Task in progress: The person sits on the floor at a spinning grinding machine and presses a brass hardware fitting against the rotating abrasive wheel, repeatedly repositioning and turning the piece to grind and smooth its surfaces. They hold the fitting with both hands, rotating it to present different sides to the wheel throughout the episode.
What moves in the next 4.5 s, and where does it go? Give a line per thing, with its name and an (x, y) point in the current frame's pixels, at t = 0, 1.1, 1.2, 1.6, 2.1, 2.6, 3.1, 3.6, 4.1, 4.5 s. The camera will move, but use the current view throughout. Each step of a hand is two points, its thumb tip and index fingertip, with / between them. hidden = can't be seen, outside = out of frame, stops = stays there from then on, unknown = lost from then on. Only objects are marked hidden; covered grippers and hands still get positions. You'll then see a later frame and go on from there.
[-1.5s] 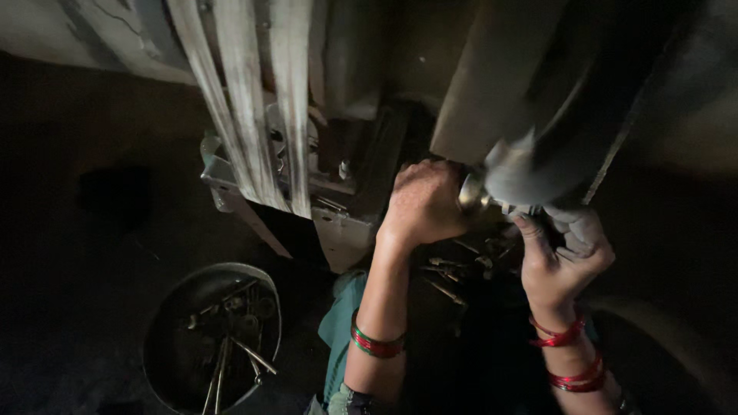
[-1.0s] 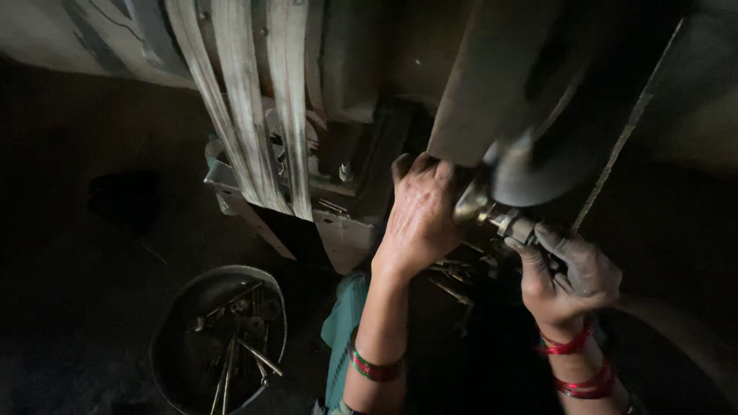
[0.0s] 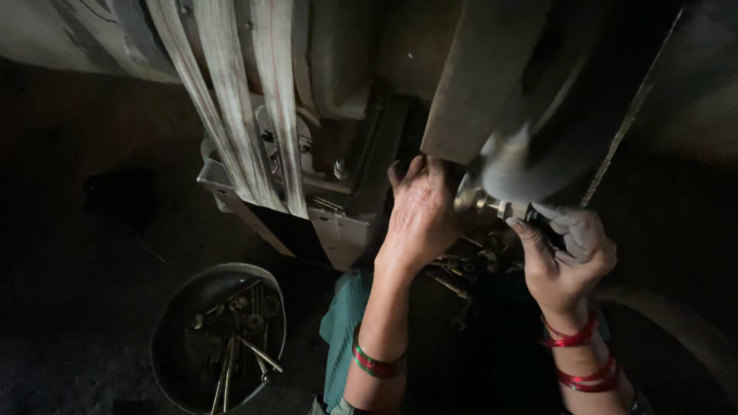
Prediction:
brass fitting on a metal spindle: (475, 201) (466, 226) (462, 231) (461, 233) (455, 222) (461, 216) (464, 213) (466, 215) (467, 211) (470, 218)
left hand: (449, 207)/(439, 158) (452, 244)/(436, 190) (454, 253)/(439, 196) (456, 251)/(435, 205) (445, 245)/(420, 199) (450, 235)/(425, 184) (457, 227)/(437, 187) (454, 233)/(438, 186) (460, 222)/(444, 179) (446, 236)/(438, 195)
right hand: (518, 219)/(542, 207) (479, 245)/(505, 220) (479, 248)/(510, 224) (493, 257)/(542, 230) (489, 234)/(520, 210) (491, 228)/(526, 215) (499, 217)/(529, 207) (502, 233)/(551, 212) (499, 231)/(559, 212) (501, 238)/(566, 234)

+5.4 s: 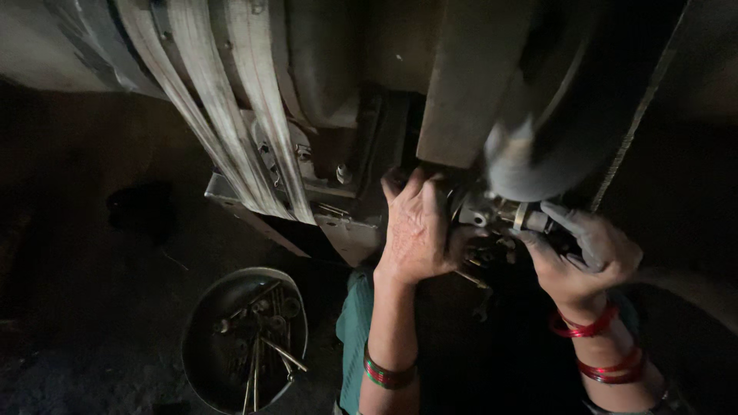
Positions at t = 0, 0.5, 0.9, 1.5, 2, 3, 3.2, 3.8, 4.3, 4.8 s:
brass fitting on a metal spindle: (484, 211) (491, 220) (487, 228) (495, 220) (489, 206) (488, 219) (491, 220) (493, 206) (503, 215) (492, 206)
left hand: (477, 226)/(450, 179) (479, 238)/(456, 192) (487, 257)/(455, 208) (482, 234)/(467, 188) (463, 220)/(457, 181) (471, 226)/(457, 188) (474, 226)/(458, 189) (486, 231)/(467, 175) (484, 247)/(472, 185) (485, 244)/(460, 178)
right hand: (517, 234)/(598, 221) (526, 236)/(631, 247) (513, 236)/(528, 213) (518, 230)/(546, 212) (518, 212)/(541, 203) (526, 216)/(532, 210) (525, 224)/(535, 220) (528, 207)/(539, 200) (524, 218)/(552, 210) (512, 210)/(541, 195)

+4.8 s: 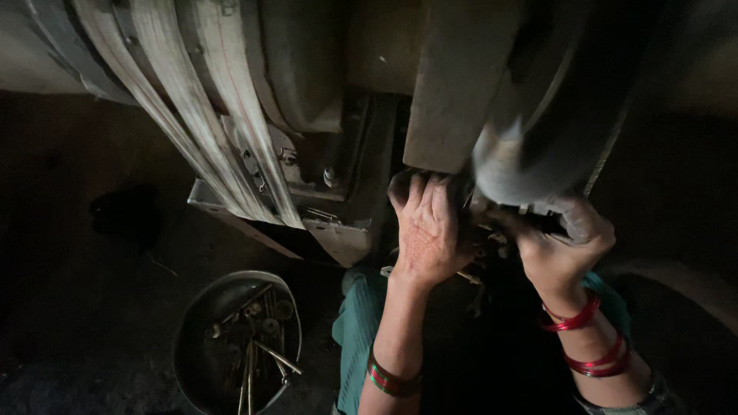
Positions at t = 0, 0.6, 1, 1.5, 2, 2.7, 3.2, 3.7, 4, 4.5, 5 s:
brass fitting on a metal spindle: (482, 203) (472, 211) (482, 206) (484, 207) (472, 210) (471, 215) (472, 216) (471, 210) (476, 209) (473, 217) (458, 210)
left hand: (475, 241)/(449, 175) (469, 226)/(444, 184) (472, 235)/(449, 179) (466, 232)/(453, 180) (452, 231)/(443, 180) (457, 238)/(441, 185) (456, 230)/(447, 185) (472, 227)/(452, 183) (478, 239)/(451, 177) (460, 226)/(455, 184) (458, 222)/(434, 183)
right hand: (502, 207)/(530, 192) (501, 214)/(517, 206) (487, 213)/(522, 200) (493, 225)/(534, 202) (491, 213)/(511, 202) (487, 222)/(513, 212) (493, 221)/(517, 217) (490, 216)/(514, 207) (502, 208)/(520, 198) (507, 215)/(524, 207) (489, 219)/(520, 206)

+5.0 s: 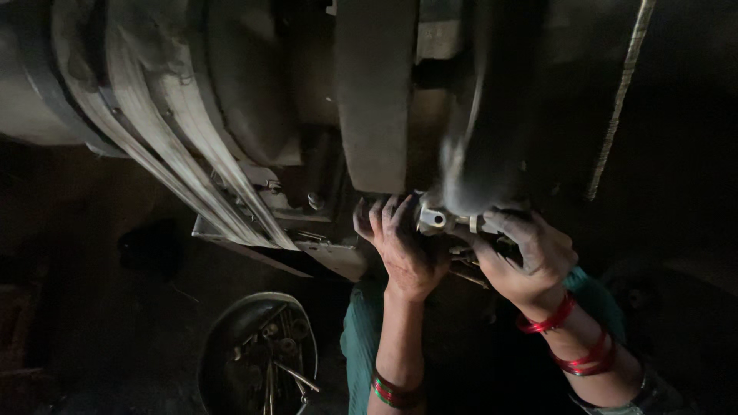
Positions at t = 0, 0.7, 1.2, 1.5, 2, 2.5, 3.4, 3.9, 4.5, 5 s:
brass fitting on a metal spindle: (437, 218) (441, 202) (441, 202) (440, 206) (440, 201) (448, 209) (451, 221) (449, 211) (448, 206) (450, 226)
left hand: (441, 229)/(411, 196) (445, 229)/(409, 188) (444, 224)/(409, 186) (445, 227)/(412, 188) (447, 220)/(411, 184) (443, 217)/(413, 188) (447, 234)/(419, 205) (456, 241)/(419, 195) (440, 218)/(423, 192) (430, 238)/(417, 209)
right hand: (468, 224)/(492, 209) (464, 209)/(492, 208) (465, 206)/(492, 202) (467, 211)/(492, 205) (466, 208)/(496, 210) (463, 219)/(501, 207) (470, 224)/(491, 203) (466, 211)/(483, 198) (465, 208)/(491, 199) (470, 234)/(492, 216)

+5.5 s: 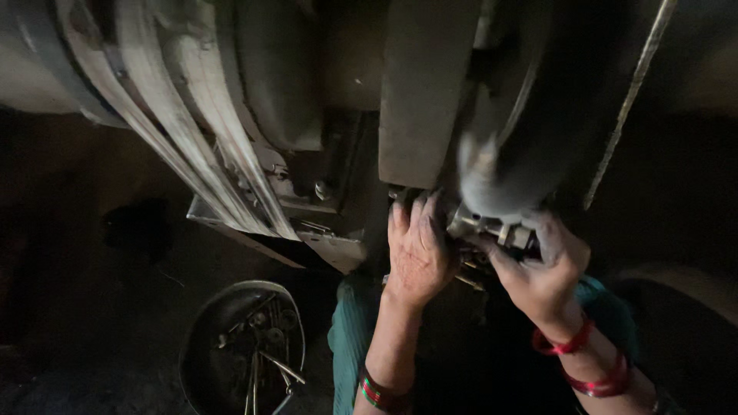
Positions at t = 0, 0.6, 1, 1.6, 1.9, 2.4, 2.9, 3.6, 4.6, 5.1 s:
brass fitting on a metal spindle: (465, 222) (459, 212) (462, 212) (463, 210) (464, 205) (457, 209) (458, 211) (471, 201) (469, 198) (472, 214)
left hand: (464, 238)/(435, 197) (451, 237)/(429, 189) (458, 240)/(435, 189) (456, 234)/(436, 187) (459, 241)/(435, 184) (458, 240)/(432, 189) (463, 237)/(430, 192) (465, 240)/(438, 177) (463, 228)/(439, 174) (459, 236)/(441, 188)
right hand: (481, 232)/(506, 210) (472, 221)/(494, 195) (475, 225)/(499, 194) (473, 220)/(492, 198) (476, 219)/(493, 196) (470, 223)/(492, 194) (470, 224)/(494, 199) (488, 207)/(497, 196) (484, 204)/(497, 191) (480, 238)/(523, 197)

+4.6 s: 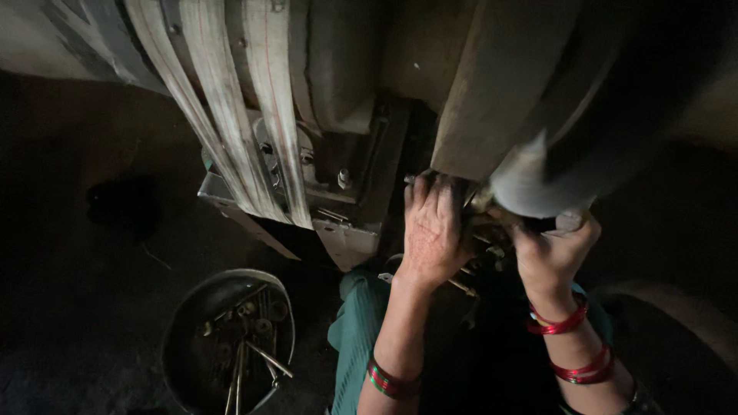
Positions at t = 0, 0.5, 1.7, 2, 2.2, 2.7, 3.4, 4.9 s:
brass fitting on a metal spindle: (483, 201) (488, 216) (488, 208) (486, 207) (485, 210) (487, 214) (489, 204) (491, 215)
left hand: (472, 229)/(455, 174) (470, 237)/(459, 187) (480, 230)/(463, 176) (474, 231)/(463, 176) (473, 233)/(459, 177) (471, 241)/(458, 186) (485, 235)/(462, 176) (478, 240)/(468, 195)
right hand: (499, 207)/(514, 195) (494, 240)/(540, 203) (504, 221)/(532, 192) (509, 214)/(529, 191) (500, 232)/(527, 200) (497, 241)/(546, 206) (507, 219)/(530, 203) (504, 232)/(544, 207)

